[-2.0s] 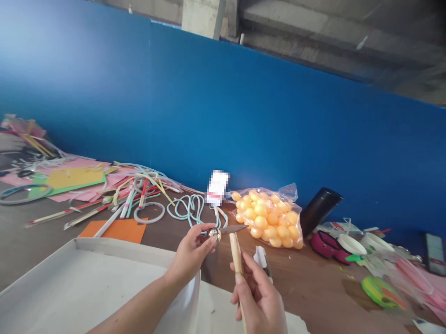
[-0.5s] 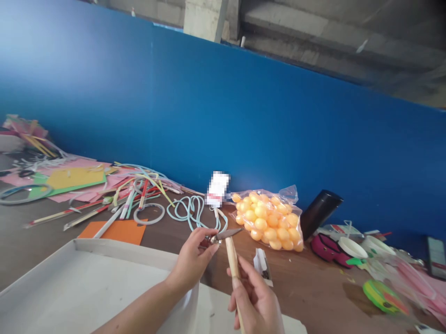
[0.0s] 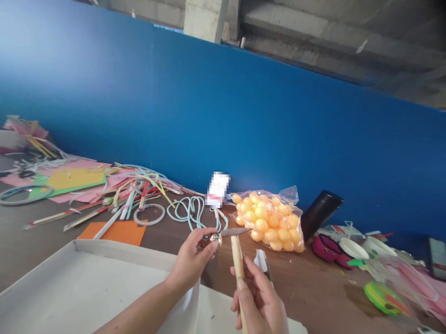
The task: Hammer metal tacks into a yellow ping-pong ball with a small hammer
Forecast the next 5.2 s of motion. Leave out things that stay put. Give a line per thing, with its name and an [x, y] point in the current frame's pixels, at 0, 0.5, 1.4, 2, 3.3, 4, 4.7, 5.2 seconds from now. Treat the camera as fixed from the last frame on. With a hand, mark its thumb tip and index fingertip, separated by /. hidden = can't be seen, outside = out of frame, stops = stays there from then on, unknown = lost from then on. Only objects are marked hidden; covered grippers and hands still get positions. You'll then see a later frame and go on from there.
small wooden-handled hammer: [238, 263] [235, 264] [236, 264] [233, 264] [233, 265] [229, 275] [222, 285] [222, 285]
right hand: [241, 276]/[243, 256] [237, 276]/[240, 256] [238, 276]/[240, 256] [236, 279]/[238, 258] [236, 277]/[239, 257] [228, 283]/[231, 261] [285, 265]/[282, 258] [268, 270]/[263, 269]

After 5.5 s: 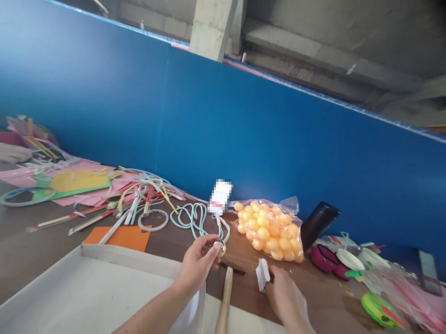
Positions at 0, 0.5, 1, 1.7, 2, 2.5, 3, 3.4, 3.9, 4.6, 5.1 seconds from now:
yellow ping-pong ball studded with tacks: [220, 248] [221, 249] [221, 250] [221, 250] [222, 251] [221, 250] [226, 251] [231, 258] [233, 262] stops
small metal tack: hidden hidden hidden hidden hidden [278, 258] [238, 275] [236, 276] [233, 272] [234, 271] [236, 270]
left hand: [221, 242]/[220, 237] [221, 245]/[220, 239] [221, 245]/[220, 240] [222, 245]/[221, 240] [221, 245]/[221, 240] [221, 245]/[221, 240] [225, 247]/[225, 241] [227, 252]/[231, 246] [231, 255]/[234, 252] [232, 255]/[232, 256] [231, 255]/[232, 258]
right hand: [270, 276]/[264, 275] [271, 278]/[264, 275] [270, 278]/[263, 274] [270, 275]/[266, 275] [270, 279]/[264, 277] [282, 261]/[281, 262] [242, 281]/[239, 282] [240, 280]/[235, 279] [238, 274]/[235, 278] [239, 271]/[236, 277] [240, 270]/[238, 276]

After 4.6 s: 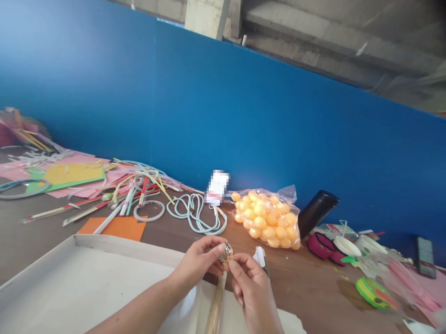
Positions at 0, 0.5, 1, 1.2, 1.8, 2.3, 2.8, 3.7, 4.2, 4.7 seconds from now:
yellow ping-pong ball studded with tacks: [226, 252] [225, 253] [224, 256] [224, 257] [223, 260] [223, 261] [223, 262] [224, 263] [224, 261] [223, 265]
left hand: [225, 243]/[226, 244] [225, 243]/[226, 246] [226, 243]/[224, 252] [227, 242]/[223, 252] [227, 244]/[219, 255] [227, 243]/[219, 255] [227, 242]/[219, 255] [227, 247]/[219, 257] [225, 243]/[220, 257] [228, 247]/[221, 260]
right hand: [232, 258]/[230, 264] [234, 257]/[232, 263] [232, 259]/[230, 265] [231, 259]/[230, 265] [232, 261]/[232, 267] [233, 262]/[233, 268] [232, 261]/[231, 269] [229, 259]/[227, 257] [235, 258]/[228, 253] [229, 257]/[224, 257]

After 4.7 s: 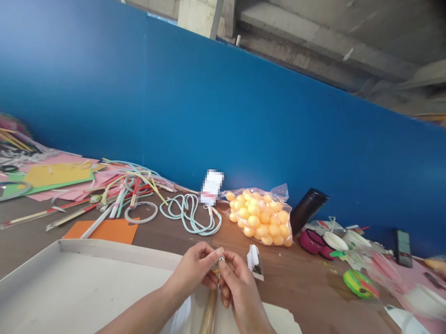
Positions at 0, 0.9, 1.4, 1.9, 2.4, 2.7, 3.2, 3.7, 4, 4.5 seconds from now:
small wooden-handled hammer: [212, 295] [218, 278] [222, 270] [238, 251] [232, 255] [227, 257] [226, 259] [231, 256] [232, 256] [228, 257]
yellow ping-pong ball studded with tacks: [218, 264] [214, 248] [211, 243] [204, 231] stops
left hand: [222, 246]/[216, 259] [211, 235]/[215, 246] [209, 232]/[213, 236] [203, 228]/[204, 219] [206, 230]/[207, 222] [206, 230]/[205, 223] stops
right hand: [224, 257]/[219, 257] [211, 298]/[219, 262] [222, 276]/[223, 261] [232, 267]/[231, 250] [229, 269]/[228, 253] [226, 272]/[226, 254] [225, 273]/[224, 256] [228, 270]/[225, 256] [227, 270]/[224, 257] [226, 270]/[221, 258]

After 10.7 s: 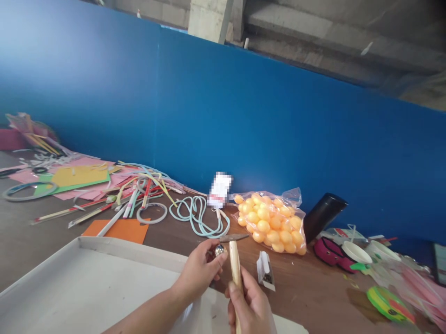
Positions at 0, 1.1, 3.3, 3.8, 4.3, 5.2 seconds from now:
small wooden-handled hammer: [236, 267] [235, 267] hidden hidden hidden [233, 282]
yellow ping-pong ball studded with tacks: [220, 251] [216, 242] [213, 238] stops
left hand: [227, 252]/[224, 245] [218, 237]/[218, 232] [215, 234]/[214, 230] [214, 234]/[213, 230] stops

